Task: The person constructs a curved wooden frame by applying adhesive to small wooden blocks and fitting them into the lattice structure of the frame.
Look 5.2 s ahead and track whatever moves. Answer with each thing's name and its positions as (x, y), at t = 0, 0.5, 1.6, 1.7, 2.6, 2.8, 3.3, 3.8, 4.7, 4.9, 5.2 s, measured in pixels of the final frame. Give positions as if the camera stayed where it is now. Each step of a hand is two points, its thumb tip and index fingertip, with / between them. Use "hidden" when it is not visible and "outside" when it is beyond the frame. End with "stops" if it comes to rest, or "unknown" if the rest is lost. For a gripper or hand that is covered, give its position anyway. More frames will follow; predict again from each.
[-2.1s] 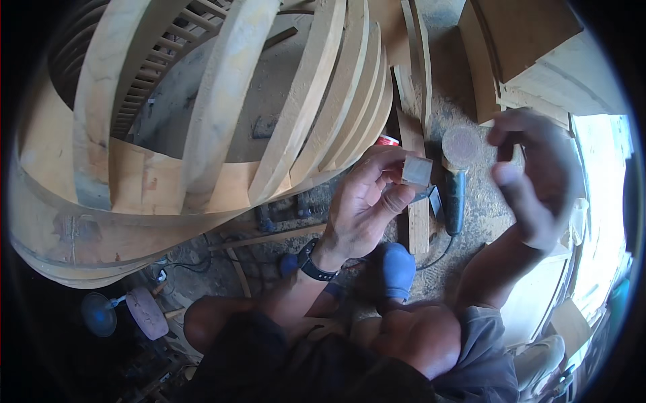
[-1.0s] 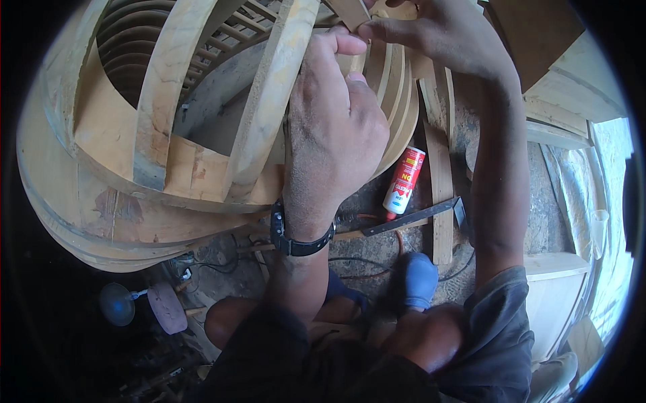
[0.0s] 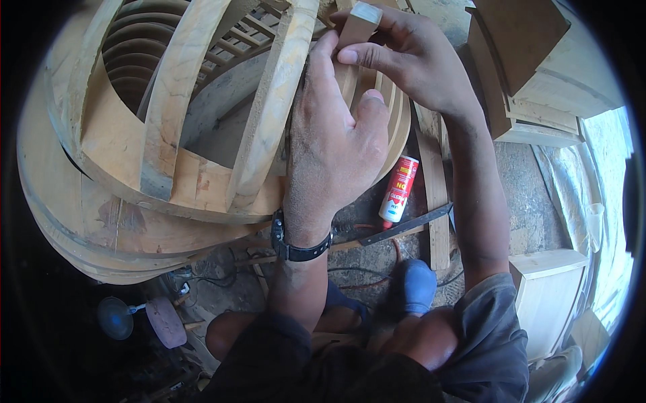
small wooden block: (358, 27) (348, 21) (331, 20) (337, 19) (335, 26) (334, 27) (423, 120) (410, 182) (405, 197) (404, 194) (396, 195)
angle grinder with sanding disc: hidden hidden hidden hidden hidden hidden hidden (477, 213) (486, 187) (510, 163) (530, 201)
left hand: (372, 95)/(330, 36) (360, 96)/(330, 36) (362, 96)/(333, 35) (367, 94)/(341, 32) (360, 93)/(329, 37) (349, 92)/(319, 36) (421, 156)/(394, 105) (405, 189)/(404, 169) (401, 202)/(404, 186) (401, 199)/(405, 183) (389, 201)/(395, 183)
right hand: (346, 56)/(336, 24) (358, 36)/(348, 17) (349, 25)/(349, 12) (358, 23)/(361, 12) (359, 33)/(368, 23) (357, 36)/(370, 27) (427, 128)/(427, 115) (479, 206)/(497, 197) (469, 211)/(483, 199) (479, 187)/(495, 166) (556, 218)/(510, 165)

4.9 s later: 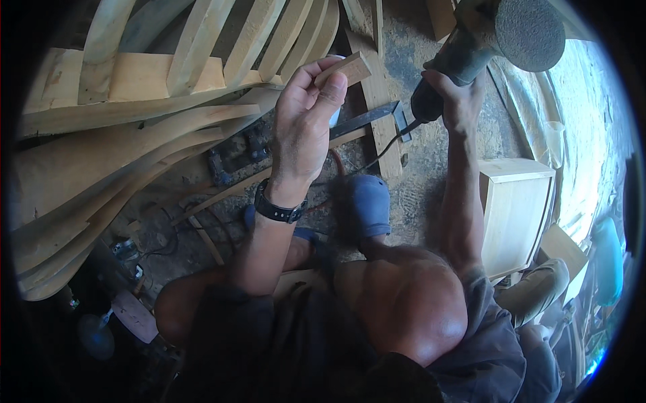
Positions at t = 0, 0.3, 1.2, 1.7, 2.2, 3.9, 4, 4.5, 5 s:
small wooden block: (343, 73) (333, 68) (336, 82) (353, 87) (355, 90) stops
angle grinder with sanding disc: (466, 55) (504, 83) (416, 137) (413, 147) stops
left hand: (339, 75)/(341, 63) (324, 72)/(329, 59) (330, 81)/(330, 72) (348, 84)/(349, 79) (358, 87)/(350, 80) (359, 86)/(352, 78) (359, 89)/(351, 80) stops
right hand: (434, 73)/(449, 55) (544, 98)/(476, 41) (426, 138)/(407, 118) (440, 126)/(408, 122) (431, 129)/(407, 124) (431, 129)/(407, 125) (431, 129)/(407, 124) (429, 129)/(410, 121) (429, 128)/(413, 120)

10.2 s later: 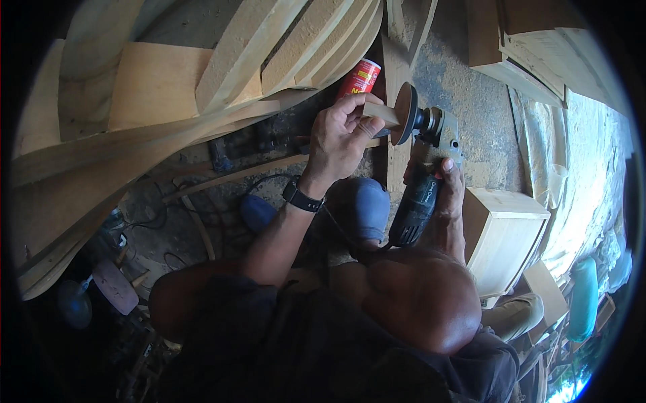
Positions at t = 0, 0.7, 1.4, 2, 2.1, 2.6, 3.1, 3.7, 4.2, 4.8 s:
small wooden block: (381, 114) (376, 103) (388, 88) (423, 47) (425, 6) hidden hidden hidden hidden hidden
angle grinder with sanding disc: (425, 171) (450, 160) (451, 117) (450, 98) stops
left hand: (384, 119)/(379, 102) (354, 98)/(367, 83) (375, 102)/(372, 76) (426, 88)/(397, 27) (436, 60)/outside unknown
right hand: (448, 159)/(427, 144) (467, 157)/(445, 129) (472, 111)/(441, 107) (439, 130)/(453, 117) (436, 124)/(453, 114) (487, 47)/(508, 13) unknown

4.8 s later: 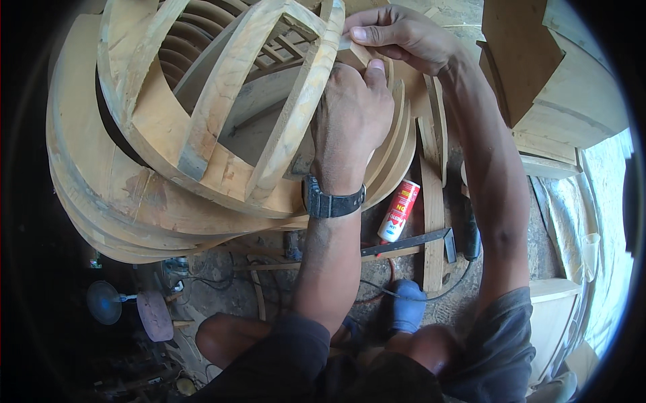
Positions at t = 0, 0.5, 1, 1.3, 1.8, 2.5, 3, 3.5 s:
left hand: (380, 63)/(359, 83) (375, 65)/(364, 77) (383, 67)/(355, 74) (347, 87)/(325, 70) (328, 101)/(294, 66) (339, 62)/(325, 82) (331, 64)/(323, 89) (323, 67)/(313, 86)
right hand: (351, 35)/(337, 34) (340, 32)/(322, 37) (400, 26)/(392, 32) (386, 61)/(355, 68) (364, 58)/(343, 66) (360, 67)/(333, 80) (366, 75)/(338, 81) (335, 98)/(338, 69)

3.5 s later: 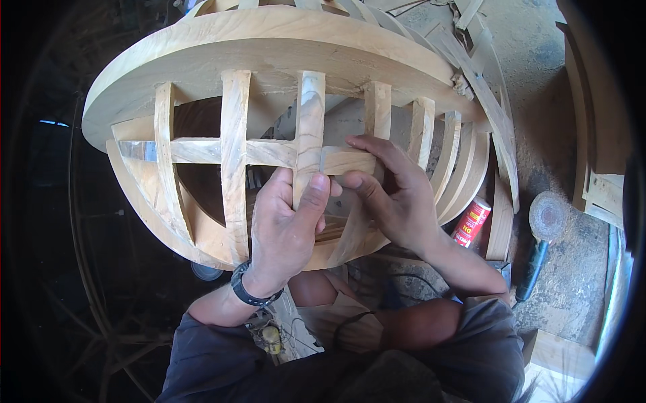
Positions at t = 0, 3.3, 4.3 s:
left hand: (321, 172)/(327, 175) (311, 251)/(315, 225) (357, 273)/(356, 273)
right hand: (349, 186)/(356, 142) (445, 272)/(449, 259) (463, 294)/(465, 284)

